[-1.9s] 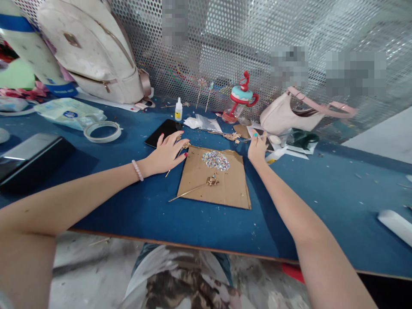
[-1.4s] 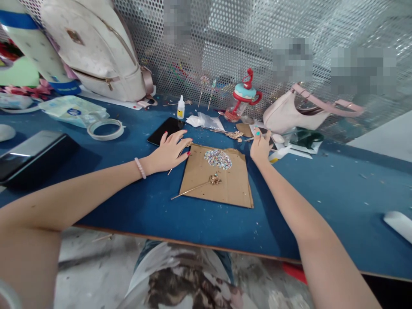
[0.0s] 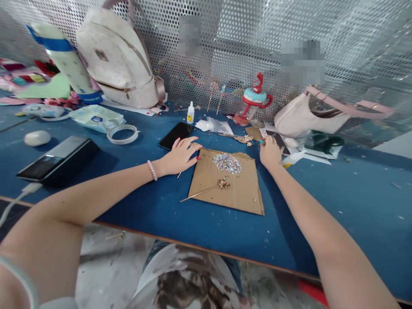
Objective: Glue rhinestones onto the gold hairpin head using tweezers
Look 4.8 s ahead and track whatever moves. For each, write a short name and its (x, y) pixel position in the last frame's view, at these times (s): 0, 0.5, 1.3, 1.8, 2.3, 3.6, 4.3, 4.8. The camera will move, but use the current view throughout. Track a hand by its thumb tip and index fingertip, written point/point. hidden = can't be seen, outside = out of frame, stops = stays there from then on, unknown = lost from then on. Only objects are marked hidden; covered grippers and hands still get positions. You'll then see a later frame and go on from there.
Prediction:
metal tweezers: hidden hidden hidden hidden hidden (250, 149) (257, 145) (272, 162)
right hand: (256, 144)/(261, 139) (250, 146)/(254, 140) (254, 145)/(260, 139) (258, 145)/(264, 139) (255, 143)/(260, 137) (251, 140)/(245, 140) (254, 141)/(248, 141) (269, 158)/(267, 155)

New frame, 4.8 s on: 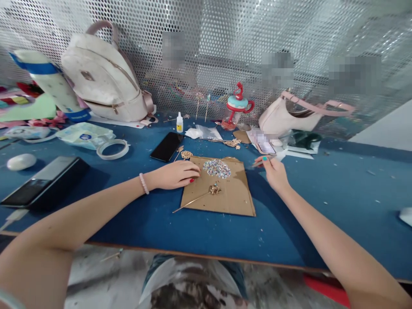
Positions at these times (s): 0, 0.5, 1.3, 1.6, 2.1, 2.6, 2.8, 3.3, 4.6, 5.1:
metal tweezers: (260, 162) (257, 165) (260, 165) (259, 161) (221, 141) (217, 142) (217, 142) (212, 147) (244, 150) (243, 156)
right hand: (257, 159)/(255, 156) (251, 166)/(250, 161) (250, 169)/(249, 165) (248, 163)/(247, 163) (214, 148)/(215, 146) (209, 149)/(212, 148) (209, 148)/(212, 149) (204, 153)/(206, 153) (234, 155)/(235, 153) (233, 161)/(232, 159)

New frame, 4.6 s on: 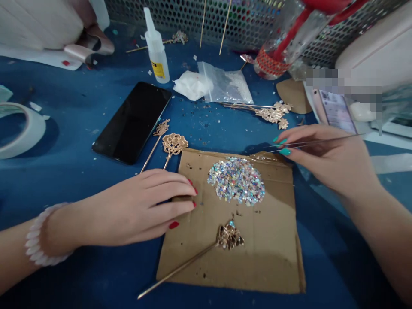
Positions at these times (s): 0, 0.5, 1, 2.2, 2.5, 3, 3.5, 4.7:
metal tweezers: (312, 142) (302, 156) (287, 144) (300, 147) (297, 167) (302, 153) (291, 154) (282, 170)
left hand: (173, 211)/(191, 208) (171, 209)/(191, 207) (170, 211)/(191, 207) (169, 212)/(190, 208) (170, 210)/(190, 209) (174, 209)/(192, 204) (176, 207)/(193, 202) (178, 207)/(202, 200)
right hand: (278, 150)/(282, 145) (271, 160)/(272, 158) (260, 150)/(261, 149) (263, 152)/(267, 154) (259, 172)/(262, 175) (268, 153)/(272, 152) (265, 154)/(265, 154) (258, 165)/(256, 169)

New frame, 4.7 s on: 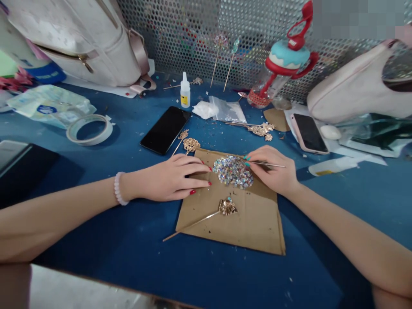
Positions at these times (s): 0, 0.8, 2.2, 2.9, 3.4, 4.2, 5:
metal tweezers: (264, 164) (260, 161) (260, 157) (258, 166) (262, 169) (261, 197) (264, 187)
gold hairpin with rhinestone-decorated head: (206, 217) (206, 217) (206, 217) (206, 217) (206, 217) (216, 218) (216, 217)
left hand: (192, 189)/(209, 186) (191, 190)/(208, 183) (191, 174)/(207, 174) (215, 169)/(219, 173) (215, 161)/(215, 165) (206, 240)/(188, 232) (209, 226)/(191, 225)
right hand: (248, 162)/(247, 163) (248, 158)/(246, 161) (245, 157)/(247, 151) (244, 164)/(244, 162) (246, 167)/(248, 168) (243, 189)/(241, 190) (244, 185)/(244, 186)

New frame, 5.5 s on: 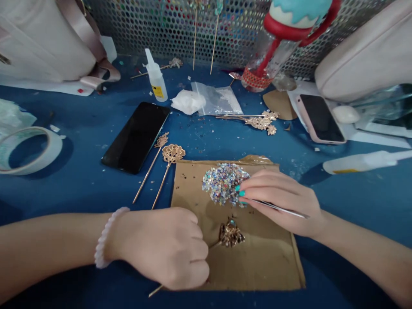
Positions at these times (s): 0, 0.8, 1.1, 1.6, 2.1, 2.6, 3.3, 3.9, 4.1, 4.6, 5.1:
metal tweezers: (272, 206) (276, 211) (279, 210) (276, 210) (281, 212) (279, 237) (280, 229) (280, 227) (279, 225) (275, 220) (276, 223)
right hand: (244, 197)/(242, 201) (250, 201)/(244, 205) (249, 199)/(246, 200) (246, 201)/(244, 202) (250, 200)/(247, 203) (259, 217)/(242, 224) (258, 217)/(245, 221) (247, 216)/(242, 219) (253, 216)/(244, 219) (244, 218)/(241, 216) (246, 218)/(240, 218)

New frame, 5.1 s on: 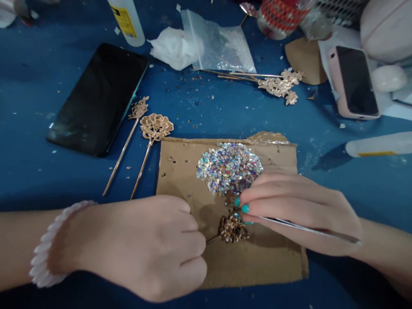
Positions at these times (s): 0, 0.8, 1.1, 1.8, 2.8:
gold hairpin with rhinestone-decorated head: (212, 240) (207, 228) (208, 227) (209, 230) (208, 225)
left hand: (200, 256)/(174, 265) (194, 237)/(165, 251) (196, 239)/(166, 251) (196, 240)/(169, 252) (192, 234)/(170, 246)

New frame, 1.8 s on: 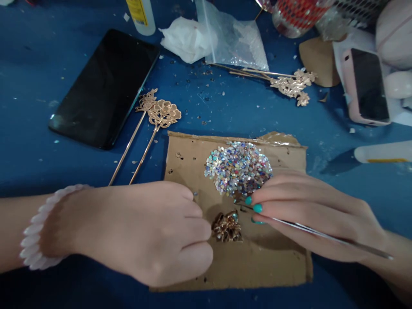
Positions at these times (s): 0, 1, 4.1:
metal tweezers: (313, 231) (312, 230) (311, 239)
left hand: (202, 241)/(173, 251) (198, 233)/(175, 245) unknown
right hand: (264, 212)/(256, 218) (270, 216)/(256, 217) (273, 238)/(263, 235)

